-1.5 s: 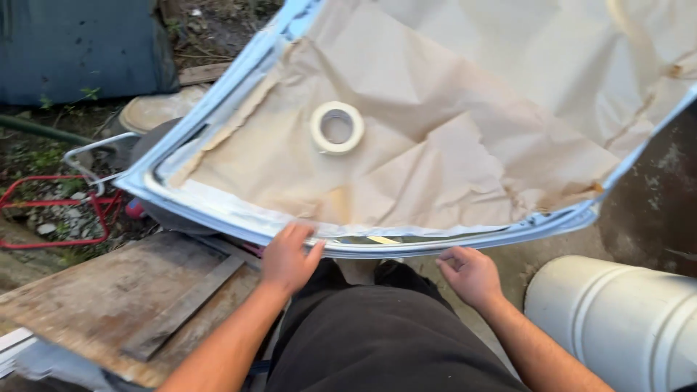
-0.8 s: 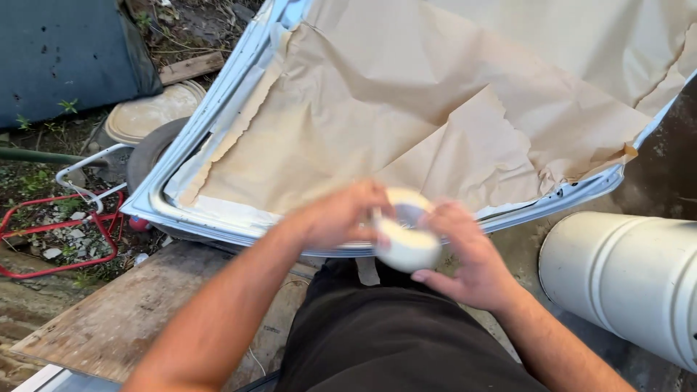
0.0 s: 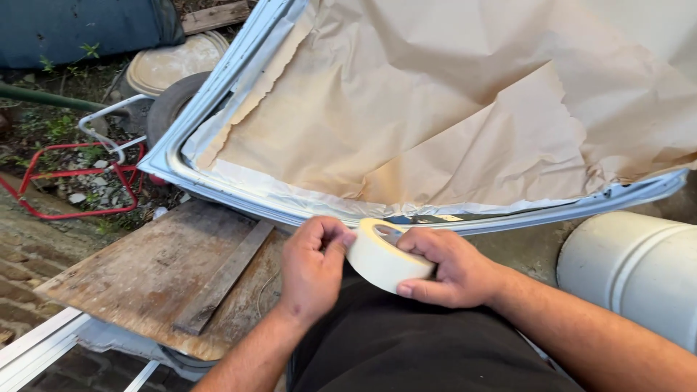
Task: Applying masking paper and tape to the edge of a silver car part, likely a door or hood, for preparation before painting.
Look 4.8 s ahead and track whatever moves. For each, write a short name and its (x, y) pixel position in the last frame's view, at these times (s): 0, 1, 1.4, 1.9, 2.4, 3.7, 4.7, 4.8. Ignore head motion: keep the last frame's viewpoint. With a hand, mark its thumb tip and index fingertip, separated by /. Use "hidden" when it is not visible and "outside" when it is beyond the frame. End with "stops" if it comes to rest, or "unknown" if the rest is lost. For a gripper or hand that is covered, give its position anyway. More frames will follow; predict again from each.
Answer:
roll of cream masking tape: (389, 255) (377, 213) (364, 99) (381, 105) stops
short strip of masking tape: hidden (218, 315) (318, 261) (402, 206) (406, 211) (394, 212) stops
left hand: (354, 236)/(349, 240) (206, 314)/(199, 305) (314, 275)/(304, 259) (390, 213)/(384, 202) (385, 215)/(380, 182) (372, 220)/(368, 198) stops
right hand: (401, 294)/(400, 256) (379, 242)/(371, 235) (361, 140)/(348, 116) (426, 208)/(418, 191) (420, 224)/(424, 204) stops

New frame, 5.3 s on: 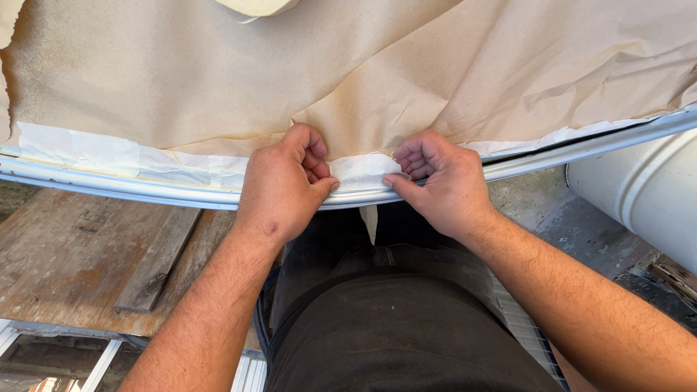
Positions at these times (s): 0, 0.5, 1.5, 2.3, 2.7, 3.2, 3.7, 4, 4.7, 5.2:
left hand: (328, 189)/(321, 162) (326, 190)/(320, 164) (325, 193)/(321, 165) (350, 201)/(355, 184) (359, 200)/(369, 184) (365, 202)/(378, 184) (361, 206)/(383, 184) (360, 206)/(383, 185) (357, 197)/(365, 181) (359, 193)/(365, 175)
right hand: (392, 179)/(403, 158) (396, 177)/(403, 160) (398, 182)/(400, 157) (397, 182)/(397, 155) (399, 178)/(399, 150) (400, 173)/(398, 154) (400, 178)/(396, 157) (399, 175)/(401, 153) (394, 188)/(389, 183) (389, 191)/(377, 186)

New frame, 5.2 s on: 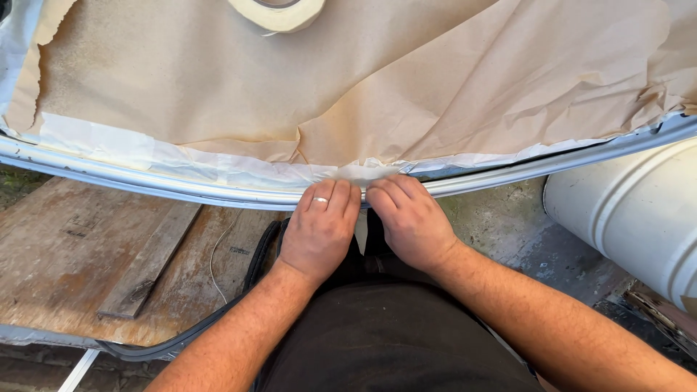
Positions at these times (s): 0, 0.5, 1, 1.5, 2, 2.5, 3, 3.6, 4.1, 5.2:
short strip of masking tape: (365, 173) (362, 175) (356, 175) (346, 175) (351, 180) (357, 184) (363, 188) stops
left hand: (351, 199)/(356, 184) (338, 200)/(340, 185) (333, 199)/(334, 187) (333, 200)/(333, 189) (336, 204)/(334, 193) (324, 205)/(309, 194) (329, 196)/(332, 190) (316, 211)/(302, 197) (345, 219)/(341, 204) (366, 211)/(361, 201)
right hand: (378, 198)/(366, 193) (377, 198)/(362, 187) (373, 211)/(350, 190) (359, 224)/(350, 185) (336, 239)/(328, 176) (365, 231)/(322, 190) (359, 210)/(348, 190) (398, 208)/(390, 192) (394, 222)/(390, 205) (393, 215)/(393, 201)

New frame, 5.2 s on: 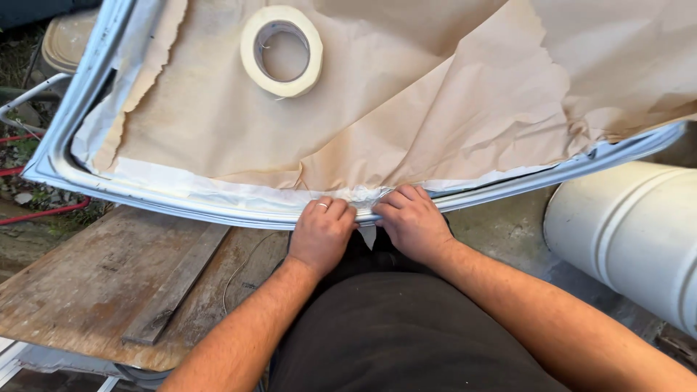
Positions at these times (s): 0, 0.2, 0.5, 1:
left hand: (357, 219)/(353, 211) (350, 218)/(348, 211) (350, 218)/(349, 216) (330, 154)/(297, 110)
right hand: (381, 222)/(379, 210) (384, 226)/(379, 212) (383, 223)/(376, 212) (429, 252)/(425, 233)

